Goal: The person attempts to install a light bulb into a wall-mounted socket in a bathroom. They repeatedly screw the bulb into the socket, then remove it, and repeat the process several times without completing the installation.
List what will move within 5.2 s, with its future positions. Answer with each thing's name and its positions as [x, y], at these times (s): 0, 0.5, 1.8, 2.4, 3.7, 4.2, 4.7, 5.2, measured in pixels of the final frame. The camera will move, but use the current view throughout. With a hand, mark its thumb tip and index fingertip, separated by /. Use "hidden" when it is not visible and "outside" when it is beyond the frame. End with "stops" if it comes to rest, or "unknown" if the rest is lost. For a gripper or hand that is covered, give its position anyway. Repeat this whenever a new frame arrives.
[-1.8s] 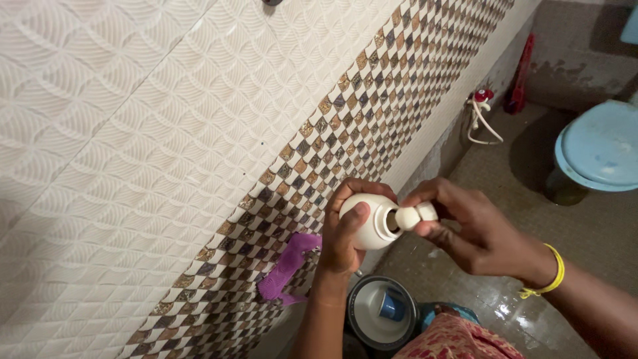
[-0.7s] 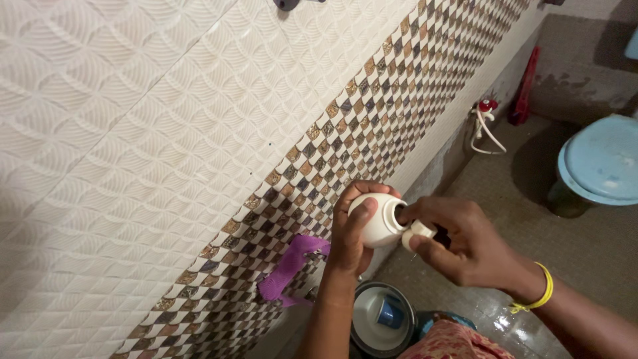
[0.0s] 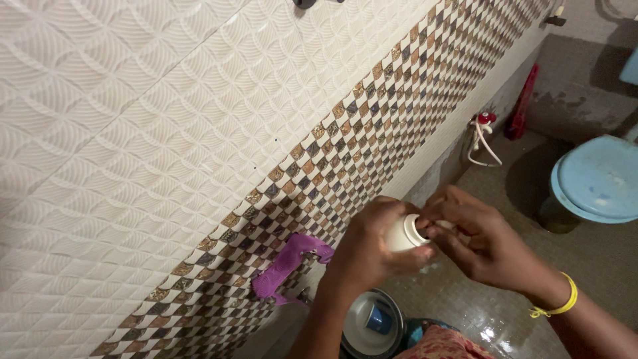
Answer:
white bulb-shaped shower head: [405, 233] [409, 237] [417, 235] [419, 237] [422, 233] [427, 233] [427, 229] [425, 228]
small white ball-joint connector: [445, 226] hidden [462, 216] [443, 232] [463, 218] [442, 235] [447, 227] [450, 231]
black rubber O-ring: [421, 227] [414, 226] [425, 200] [426, 198] [421, 192] [431, 190] [424, 189] [424, 186]
left hand: [433, 255]/[418, 221] [444, 244]/[413, 210] [441, 240]/[424, 199] [443, 249]/[425, 196] [447, 241]/[420, 188] [454, 247]/[429, 185] [454, 241]/[421, 184] [462, 244]/[421, 184]
right hand: [430, 237]/[419, 229] [425, 256]/[416, 236] [453, 239]/[452, 180] [446, 254]/[439, 227] [461, 231]/[446, 198] [452, 258]/[438, 231] [443, 258]/[435, 209] [450, 253]/[440, 222]

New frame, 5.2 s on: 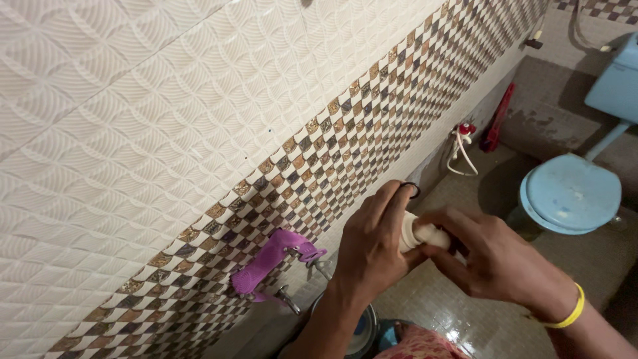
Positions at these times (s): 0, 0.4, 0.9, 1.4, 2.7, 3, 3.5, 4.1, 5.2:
white bulb-shaped shower head: [408, 231] [404, 230] [405, 230] [404, 229] [400, 225] [397, 226] [379, 214] [253, 245] [130, 249]
small white ball-joint connector: [432, 235] [422, 231] [425, 231] [454, 203] [454, 213] [448, 207] [439, 196] [311, 228] [227, 224]
black rubber O-ring: [409, 190] [405, 189] [408, 194] [400, 190] [409, 223] [406, 225] [381, 209] [236, 225] [102, 228]
left hand: [443, 248]/[406, 187] [433, 243]/[403, 184] [435, 240]/[405, 186] [427, 234]/[400, 184] [428, 239]/[398, 187] [425, 239]/[396, 188] [413, 209]/[392, 203] [256, 228]/[245, 202] [164, 237]/[96, 205]
right hand: [431, 257]/[422, 227] [432, 250]/[419, 222] [418, 248]/[416, 214] [455, 210]/[441, 194] [422, 224]/[415, 210] [419, 236]/[409, 219] [411, 200]/[407, 188] [279, 254]/[274, 187] [197, 261]/[167, 179]

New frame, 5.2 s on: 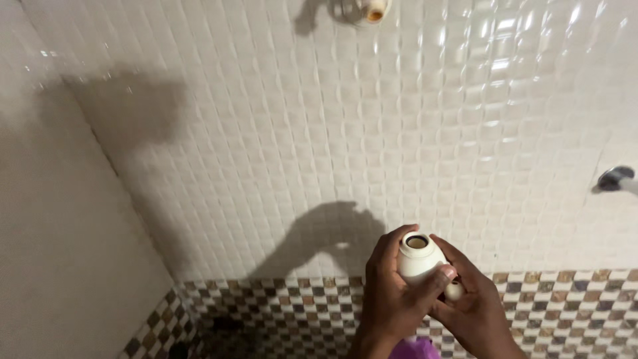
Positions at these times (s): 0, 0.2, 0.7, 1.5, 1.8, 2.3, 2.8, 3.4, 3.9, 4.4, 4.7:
white bulb-shaped shower head: [421, 261] [407, 210] [373, 79] [395, 97] [384, 58] [453, 256] outside outside outside stops
small white ball-joint connector: [454, 290] [463, 238] [453, 161] outside [430, 2] [489, 211] [582, 345] outside outside outside outside
black rubber O-ring: [417, 241] [401, 183] [369, 51] [394, 72] [421, 139] [458, 234] hidden hidden hidden hidden hidden
white ribbed collar nut: [374, 3] [374, 3] [374, 3] outside [400, 3] [475, 233] [535, 343] [557, 357] outside outside outside
left hand: [451, 269]/[415, 228] [435, 205]/[398, 180] [409, 70]/[369, 53] [431, 94]/[389, 62] [425, 65]/[381, 33] [483, 272]/[456, 222] outside/[521, 325] outside/[549, 344] outside/[549, 341] outside/[542, 330] outside/[551, 333]
right hand: [418, 297]/[432, 236] [435, 258]/[434, 198] [368, 19]/outside outside [391, 4]/outside [473, 226]/[470, 218] [549, 339]/[535, 310] outside/[544, 332] outside/[548, 328] outside/[568, 340] outside/[571, 344]

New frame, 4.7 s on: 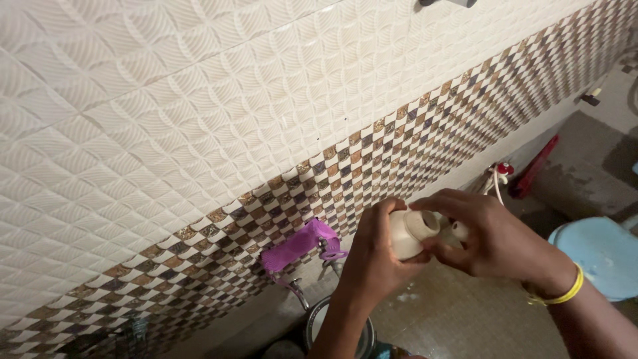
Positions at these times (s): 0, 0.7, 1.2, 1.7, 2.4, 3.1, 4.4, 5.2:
white bulb-shaped shower head: [405, 235] [407, 244] [412, 242] [419, 244] [436, 255] [456, 269] [476, 280] [472, 278]
small white ball-joint connector: [460, 230] [471, 240] [468, 254] [476, 246] [506, 241] [507, 244] [492, 237] [490, 239]
black rubber O-ring: hidden hidden hidden hidden [448, 247] [469, 260] [492, 275] [485, 269]
white ribbed collar nut: [424, 223] [425, 231] [426, 234] [436, 234] [476, 216] [471, 228] [477, 228] [477, 232]
left hand: [430, 256]/[401, 202] [438, 260]/[411, 213] [444, 258]/[417, 208] [449, 266]/[421, 211] [460, 278]/[443, 224] [473, 295]/[462, 223] [498, 315]/[484, 219] [499, 309]/[469, 213]
right hand: [433, 253]/[417, 206] [438, 263]/[430, 212] [437, 274]/[412, 214] [439, 287]/[429, 194] [486, 230]/[469, 198] [483, 239]/[466, 209] [486, 249]/[503, 233] [488, 253]/[485, 224]

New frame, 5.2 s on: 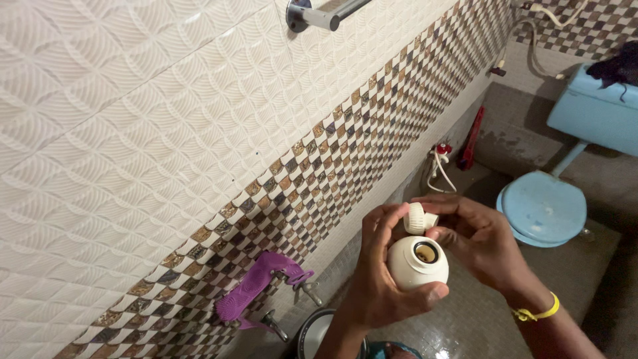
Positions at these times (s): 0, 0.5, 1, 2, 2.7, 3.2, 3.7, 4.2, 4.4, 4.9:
white bulb-shaped shower head: [417, 264] [418, 273] [416, 270] [421, 270] [402, 254] [399, 252] stops
small white ball-joint connector: [428, 220] [426, 232] [422, 230] [424, 232] [427, 221] [416, 232] [418, 218] [431, 231] hidden hidden
black rubber O-ring: [426, 252] [424, 259] [421, 255] [431, 258] [413, 239] [410, 239] hidden hidden hidden hidden
white ribbed collar nut: [414, 218] [416, 227] [415, 223] [421, 224] [426, 216] [417, 223] [411, 226] [420, 232] stops
left hand: [445, 288]/[401, 203] [433, 297]/[412, 211] [431, 287]/[394, 210] [443, 292]/[409, 215] [427, 271]/[407, 233] [426, 267]/[406, 227] [421, 261]/[403, 225] [425, 264]/[407, 226] stops
right hand: [429, 234]/[420, 207] [424, 240]/[413, 214] [423, 238]/[416, 209] [422, 242]/[415, 212] [423, 231]/[413, 196] [420, 246]/[406, 213] [419, 247]/[407, 218] [425, 253]/[406, 212] [426, 257]/[407, 220] [429, 257]/[405, 212]

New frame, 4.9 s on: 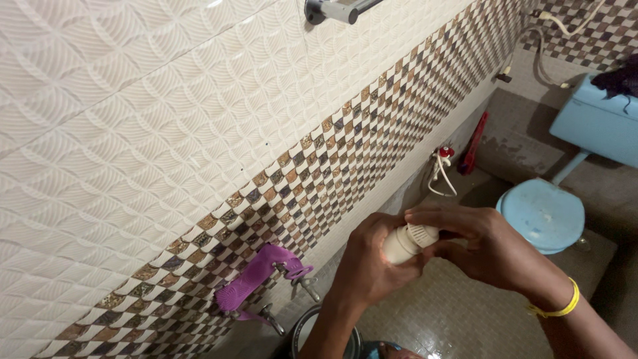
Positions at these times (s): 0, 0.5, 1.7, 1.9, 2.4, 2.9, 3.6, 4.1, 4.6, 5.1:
white bulb-shaped shower head: [400, 246] [400, 246] [400, 247] [401, 246] [396, 246] [408, 238] [394, 247] [386, 251] [382, 246] [385, 252]
small white ball-joint connector: hidden hidden [432, 231] [434, 218] [431, 206] [433, 197] [415, 201] [402, 211] [404, 216] [408, 221]
black rubber O-ring: hidden hidden [410, 238] [409, 234] [397, 227] [422, 224] [412, 227] [400, 236] [394, 232] [400, 243]
white ribbed collar nut: [423, 232] [425, 229] [451, 229] [447, 228] [435, 224] [435, 215] [420, 216] [416, 215] [403, 213] [403, 218]
left hand: [426, 261]/[409, 229] [422, 261]/[408, 230] [425, 256]/[409, 225] [425, 247]/[409, 227] [410, 234]/[394, 218] [427, 254]/[402, 212] [393, 231]/[401, 215] [371, 236]/[395, 207] [371, 235]/[393, 210] [376, 244]/[396, 212]
right hand: [431, 255]/[409, 210] [423, 251]/[410, 207] [425, 241]/[426, 228] [444, 208]/[435, 213] [460, 198]/[427, 205] [461, 191]/[426, 201] [432, 199]/[415, 201] [404, 214]/[401, 203] [419, 227]/[401, 207] [410, 233]/[406, 205]

